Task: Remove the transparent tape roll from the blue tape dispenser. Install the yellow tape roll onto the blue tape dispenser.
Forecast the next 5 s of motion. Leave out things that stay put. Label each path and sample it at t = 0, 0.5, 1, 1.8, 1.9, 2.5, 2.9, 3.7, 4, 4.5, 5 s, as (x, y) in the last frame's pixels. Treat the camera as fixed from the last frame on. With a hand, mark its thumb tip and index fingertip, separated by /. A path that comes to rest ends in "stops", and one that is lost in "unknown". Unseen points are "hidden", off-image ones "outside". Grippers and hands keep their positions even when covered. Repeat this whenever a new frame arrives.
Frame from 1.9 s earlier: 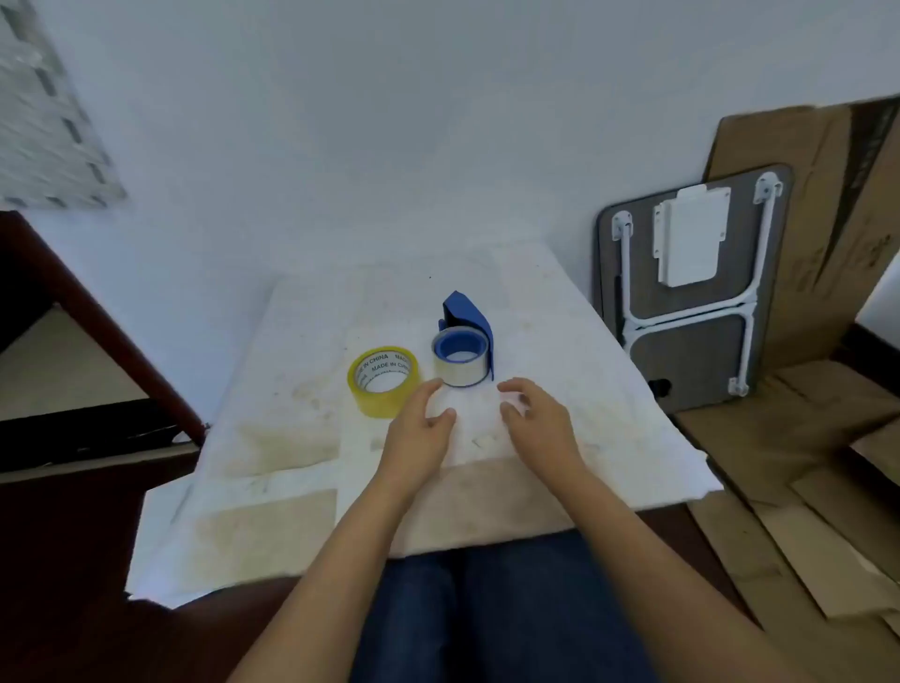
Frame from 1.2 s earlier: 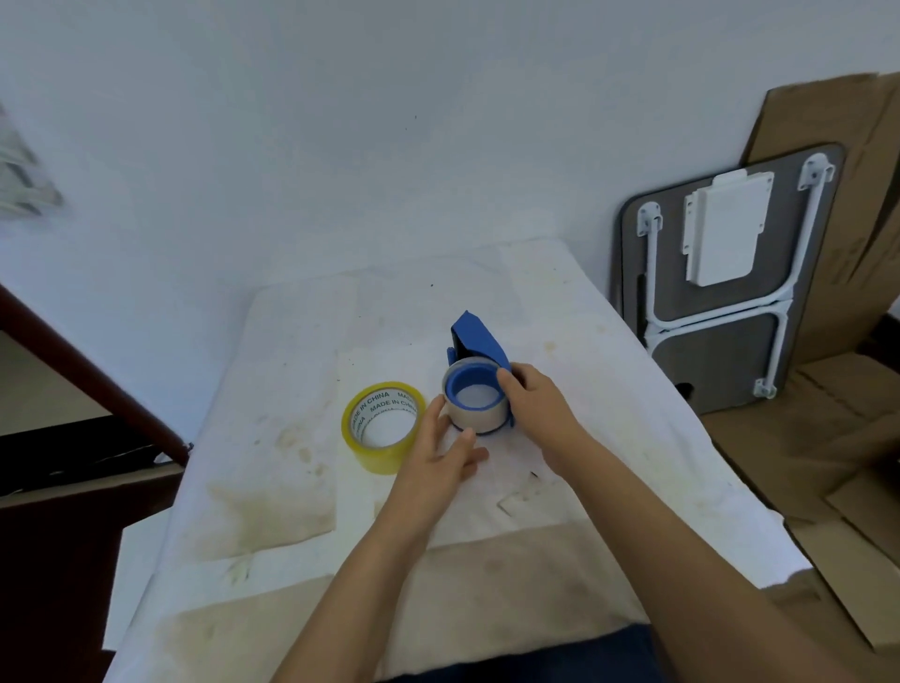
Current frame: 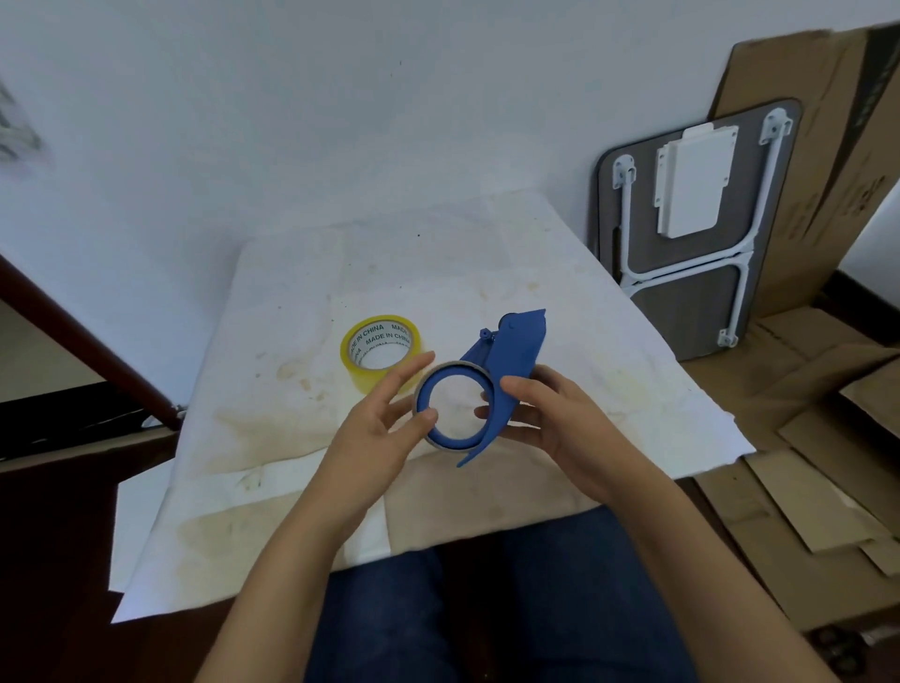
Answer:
blue tape dispenser: (492, 380) (502, 379) (497, 381) (506, 372) (511, 369) (510, 374) (511, 351) (505, 256) (503, 266) (487, 364) (392, 386)
transparent tape roll: (456, 406) (468, 412) (466, 422) (458, 402) (458, 399) (458, 397) (427, 375) (404, 282) (399, 284) (392, 281) (392, 281)
left hand: (438, 409)/(441, 351) (478, 453)/(463, 348) (468, 462)/(465, 357) (493, 443)/(465, 338) (499, 437)/(456, 336) (493, 433)/(433, 345) (465, 390)/(413, 336) (419, 293)/(385, 246) (414, 287)/(388, 242) (417, 356)/(444, 364) (350, 397)/(373, 381)
right hand: (499, 382)/(495, 371) (486, 372)/(499, 354) (499, 366)/(501, 354) (512, 360)/(503, 364) (524, 352)/(504, 365) (517, 367)/(501, 361) (493, 357)/(513, 327) (481, 273)/(514, 237) (487, 275)/(520, 241) (512, 334)/(488, 340) (432, 319)/(393, 353)

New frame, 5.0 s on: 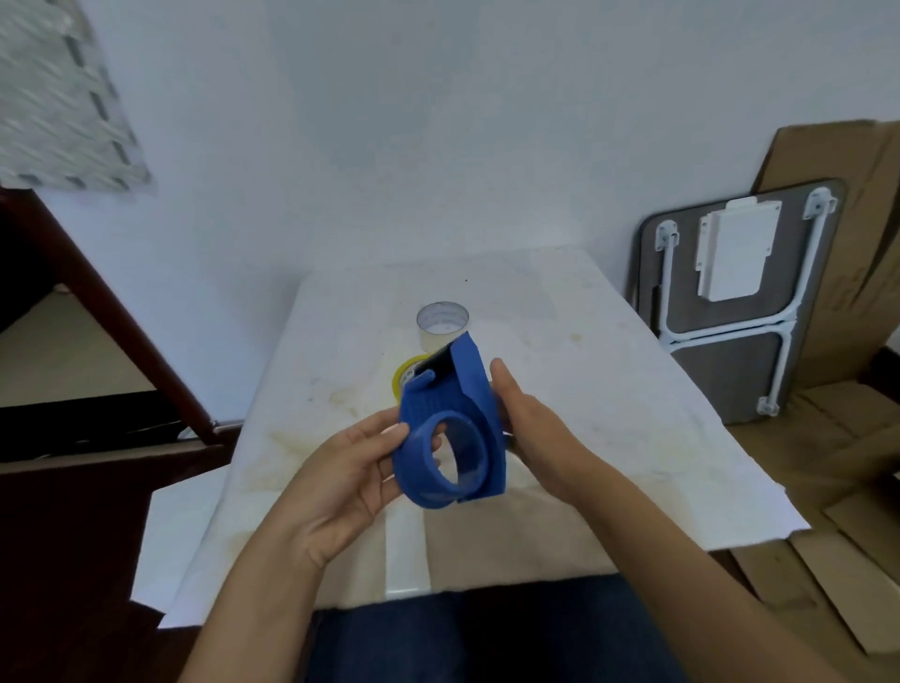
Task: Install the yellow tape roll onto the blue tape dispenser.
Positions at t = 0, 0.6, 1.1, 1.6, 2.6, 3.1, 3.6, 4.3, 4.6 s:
blue tape dispenser: (453, 423) (301, 408) (383, 398) (464, 407) (461, 407) (461, 400) (469, 389) (495, 374) (512, 372)
yellow tape roll: (409, 377) (428, 385) (492, 382) (556, 446) (552, 423) (541, 424) (524, 430) (511, 432) (517, 434)
left hand: (410, 429)/(432, 416) (279, 421)/(284, 400) (362, 405)/(368, 386) (451, 416)/(449, 393) (445, 417)/(441, 391) (448, 416)/(439, 386) (460, 419)/(450, 383) (482, 418)/(476, 382) (483, 414)/(487, 381)
right hand: (491, 362)/(450, 391) (403, 407)/(416, 410) (519, 393)/(498, 378) (591, 399)/(560, 408) (539, 442)/(539, 426) (522, 473)/(524, 424) (528, 454)/(525, 457) (519, 458)/(520, 423) (519, 455)/(559, 372)

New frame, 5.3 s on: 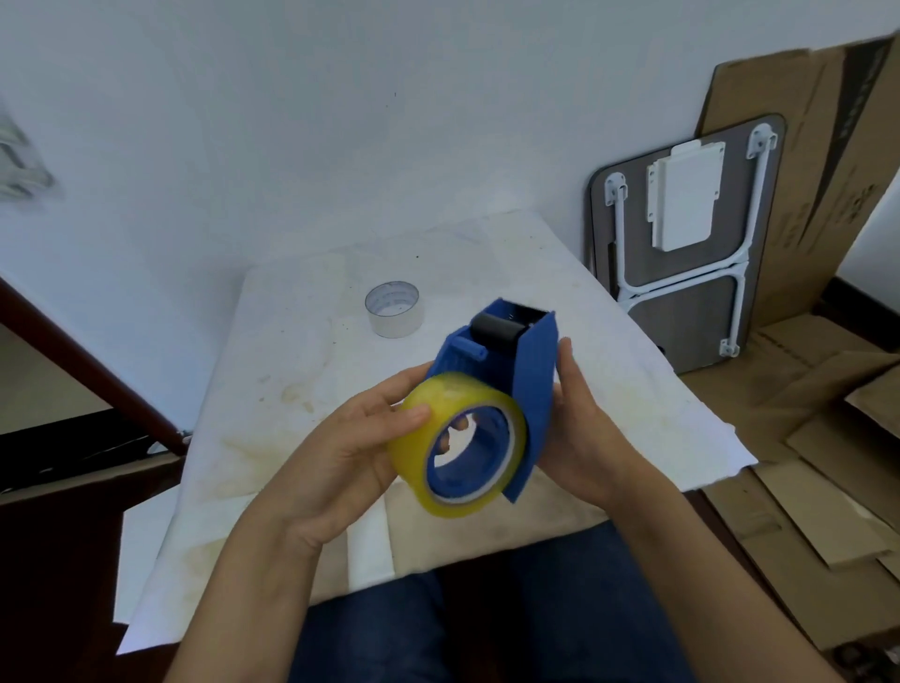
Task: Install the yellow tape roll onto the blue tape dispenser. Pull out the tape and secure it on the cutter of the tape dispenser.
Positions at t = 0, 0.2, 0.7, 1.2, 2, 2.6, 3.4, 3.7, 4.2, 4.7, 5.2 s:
blue tape dispenser: (492, 387) (482, 408) (478, 429) (474, 426) (467, 417) (467, 419) (456, 430) (445, 428) (450, 430) (445, 437) (442, 426)
yellow tape roll: (456, 444) (428, 445) (442, 398) (458, 371) (455, 370) (447, 376) (432, 389) (435, 379) hidden hidden hidden
left hand: (440, 416)/(461, 373) (412, 372)/(442, 366) (406, 365)/(419, 352) (439, 388)/(438, 369) (435, 392)/(448, 392) (428, 401)/(449, 404) (415, 383)/(428, 389) (409, 373)/(424, 382) (412, 379)/(415, 355) (422, 362)/(431, 367) (392, 335)/(390, 334)
right hand: (550, 346)/(479, 352) (505, 391)/(451, 389) (473, 487)/(452, 411) (472, 448)/(478, 401) (477, 442)/(480, 400) (476, 454)/(474, 411) (425, 477)/(439, 403) (433, 469)/(448, 405) (436, 470)/(457, 420) (434, 478)/(452, 424) (435, 470)/(446, 414)

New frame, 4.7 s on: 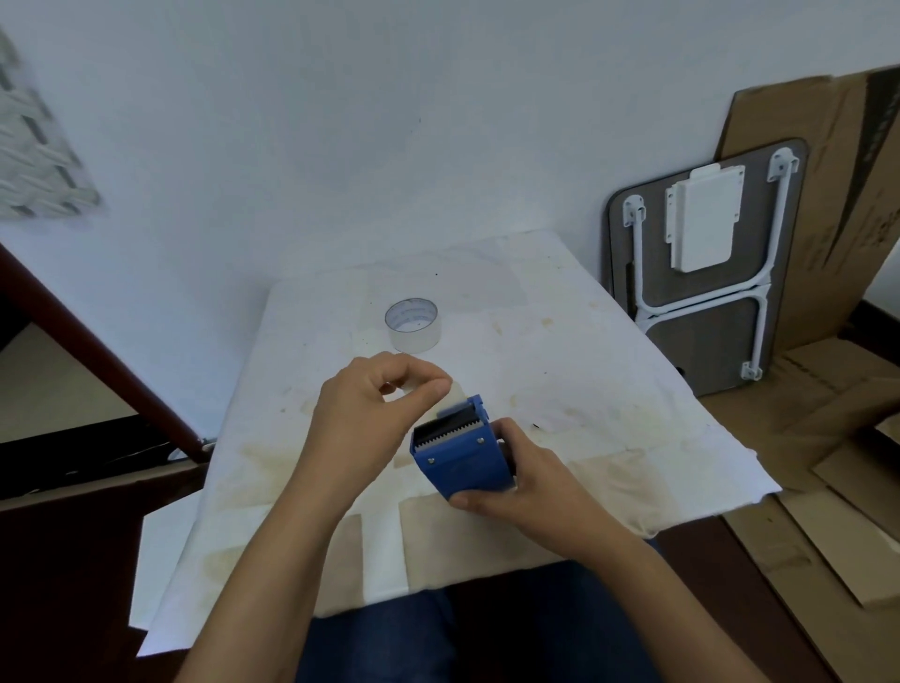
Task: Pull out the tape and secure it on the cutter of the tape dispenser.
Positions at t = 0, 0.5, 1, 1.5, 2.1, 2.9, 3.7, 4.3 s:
blue tape dispenser: (461, 452) (459, 442) (453, 442) (482, 411) (493, 395) (509, 390) (502, 404) (490, 407)
left hand: (441, 378)/(451, 383) (414, 351)/(412, 350) (421, 334)/(419, 333) (457, 285)/(463, 288) (468, 343)/(477, 329) (496, 385)/(501, 351) (497, 374)/(478, 338) (481, 394)/(463, 350)
right hand: (450, 493)/(469, 440) (452, 485)/(463, 430) (447, 483)/(458, 433) (470, 442)/(481, 405) (466, 406)/(487, 396) (529, 337)/(499, 376) (507, 365)/(505, 398) (493, 364)/(499, 388)

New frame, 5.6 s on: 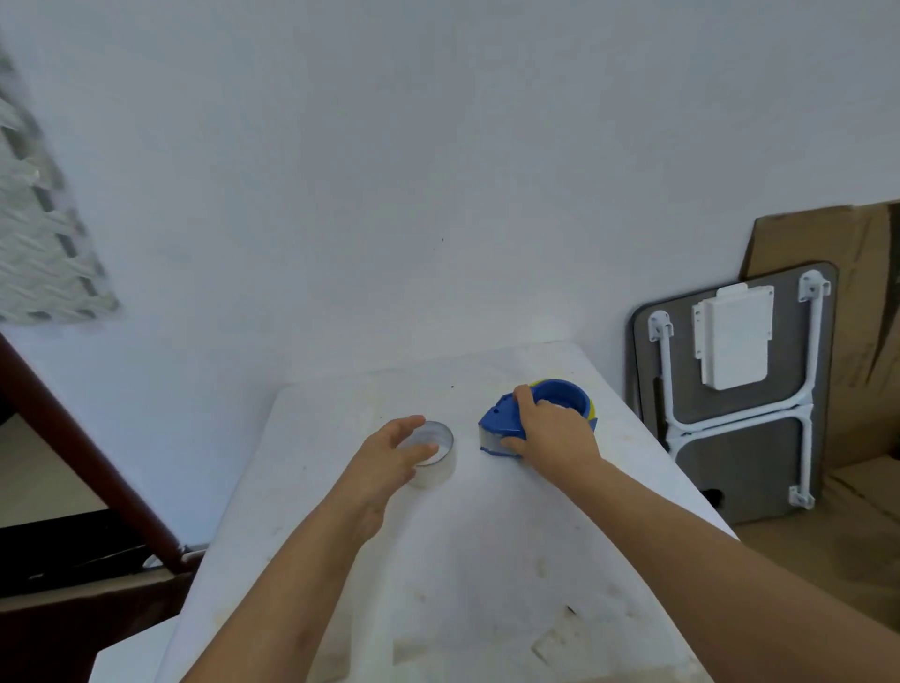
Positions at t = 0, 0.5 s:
left hand: (434, 446)/(428, 419) (442, 424)/(454, 404)
right hand: (508, 429)/(522, 394) (524, 443)/(519, 403)

